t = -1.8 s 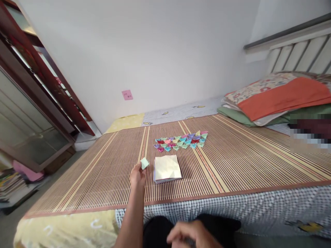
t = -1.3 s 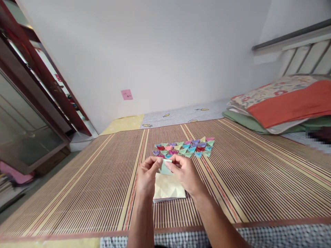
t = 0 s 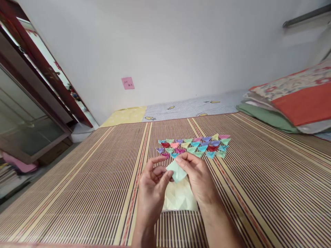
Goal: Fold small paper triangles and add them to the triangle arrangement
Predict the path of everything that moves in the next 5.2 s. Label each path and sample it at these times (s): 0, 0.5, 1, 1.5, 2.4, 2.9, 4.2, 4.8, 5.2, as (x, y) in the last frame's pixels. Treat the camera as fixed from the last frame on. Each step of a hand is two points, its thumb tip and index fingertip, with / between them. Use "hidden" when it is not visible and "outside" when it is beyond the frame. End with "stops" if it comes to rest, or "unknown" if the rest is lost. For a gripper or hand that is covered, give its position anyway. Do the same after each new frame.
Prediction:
light green folded paper: (176, 171) (180, 176) (166, 166) (168, 169) (168, 171) (168, 172) (168, 171) (164, 170) (161, 170)
left hand: (173, 170)/(166, 160) (176, 177)/(178, 170) (164, 172)/(162, 163) (166, 166)/(165, 170) (164, 165)/(164, 167) (171, 169)/(166, 167) (163, 167)/(159, 171) (159, 165)/(160, 173) (157, 164)/(157, 171)
right hand: (176, 158)/(177, 163) (173, 161)/(177, 168) (174, 167)/(172, 165) (170, 165)/(174, 173) (170, 164)/(173, 170) (170, 162)/(169, 168) (169, 161)/(169, 168) (162, 170)/(165, 172) (163, 169)/(166, 175)

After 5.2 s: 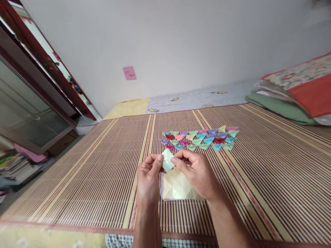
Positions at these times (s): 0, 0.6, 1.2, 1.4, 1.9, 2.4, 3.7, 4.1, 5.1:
light green folded paper: (168, 161) (169, 160) (176, 164) (176, 164) (169, 161) (176, 168) (172, 156) (169, 156) (165, 154)
left hand: (163, 155)/(164, 162) (166, 157)/(168, 161) (174, 161)/(178, 165) (170, 158)/(175, 171) (166, 156)/(166, 164) (173, 163)/(169, 168) (170, 157)/(168, 156) (167, 159)/(165, 157) (162, 158)/(160, 155)
right hand: (170, 160)/(173, 166) (175, 155)/(181, 170) (175, 153)/(176, 161) (176, 152)/(177, 161) (173, 157)/(174, 164) (176, 157)/(181, 166) (174, 156)/(173, 159) (171, 157)/(172, 157) (171, 158)/(171, 162)

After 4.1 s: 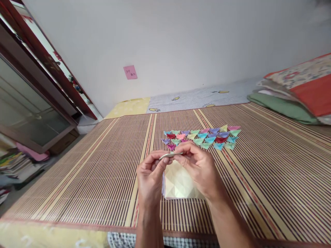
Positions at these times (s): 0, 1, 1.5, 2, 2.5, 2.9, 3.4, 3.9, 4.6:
light green folded paper: (171, 155) (168, 152) (166, 154) (167, 156) (168, 162) (167, 161) (171, 161) (169, 156) (166, 154)
left hand: (170, 157)/(168, 156) (164, 156)/(163, 153) (164, 156)/(162, 155) (165, 155)/(163, 155) (170, 160)/(167, 161) (165, 158)/(162, 160) (169, 159)/(166, 166) (166, 156)/(164, 161) (165, 155)/(162, 160)
right hand: (174, 155)/(175, 156) (173, 156)/(174, 160) (171, 156)/(173, 162) (172, 155)/(175, 161) (171, 159)/(175, 163) (169, 158)/(171, 165) (170, 157)/(178, 167) (169, 159)/(175, 170) (168, 163)/(173, 169)

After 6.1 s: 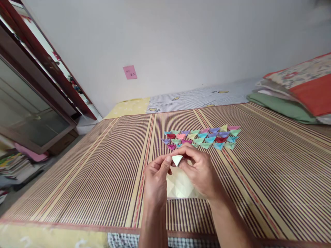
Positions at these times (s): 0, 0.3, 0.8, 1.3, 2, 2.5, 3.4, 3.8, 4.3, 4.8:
light green folded paper: (177, 160) (176, 160) (171, 159) (171, 160) (180, 163) (173, 158) (176, 157) (174, 159) (167, 161) (168, 159)
left hand: (173, 155)/(176, 160) (174, 155)/(181, 156) (173, 156)/(174, 157) (178, 159)/(169, 145) (179, 158)/(180, 168) (169, 155)/(169, 158) (174, 156)/(171, 154) (173, 158)/(172, 155) (168, 161)/(166, 155) (167, 159)/(164, 155)
right hand: (179, 159)/(171, 160) (180, 159)/(169, 157) (176, 155)/(172, 155) (176, 156)/(173, 161) (177, 153)/(178, 160) (179, 153)/(181, 158) (176, 154)/(181, 158) (174, 154)/(176, 156) (171, 158)/(170, 158) (169, 162)/(170, 157)

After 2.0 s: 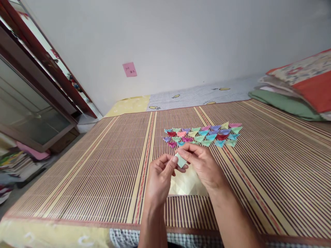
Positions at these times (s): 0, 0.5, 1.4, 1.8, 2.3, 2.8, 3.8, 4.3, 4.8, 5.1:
light green folded paper: (180, 161) (174, 155) (176, 155) (174, 156) (168, 158) stops
left hand: (179, 155)/(181, 166) (169, 153)/(170, 156) (175, 154)/(171, 151) (173, 156)/(172, 153) (169, 158)/(166, 152) (167, 156)/(164, 152) (167, 154)/(166, 156) (167, 154)/(164, 156) (168, 155)/(162, 150) (168, 157)/(165, 154)
right hand: (177, 150)/(178, 157) (179, 151)/(181, 156) (177, 152)/(181, 155) (174, 151)/(177, 153) (171, 155)/(171, 155) (169, 159)/(171, 154) (170, 155)/(172, 159) (170, 155)/(174, 159) (168, 155)/(172, 154) (169, 155)/(173, 162)

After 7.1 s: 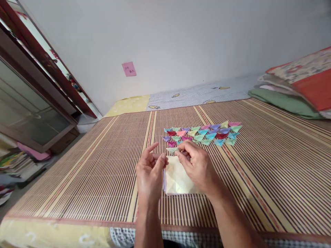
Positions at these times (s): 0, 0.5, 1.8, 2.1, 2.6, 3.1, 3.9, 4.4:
light green folded paper: (173, 150) (168, 151) (168, 148) (168, 149) (165, 153) (166, 152) (172, 152) (173, 157)
left hand: (168, 152)/(160, 143) (165, 152)/(165, 152) (167, 152)/(164, 152) (167, 151)/(159, 148) (166, 154)/(165, 158) (167, 153)/(166, 158) (168, 149)/(168, 150) (175, 156)/(169, 156)
right hand: (177, 151)/(177, 156) (172, 152)/(171, 151) (171, 152)/(173, 154) (172, 151)/(175, 152) (168, 153)/(171, 161) (169, 154)/(172, 161) (173, 155)/(174, 163) (178, 155)/(171, 156)

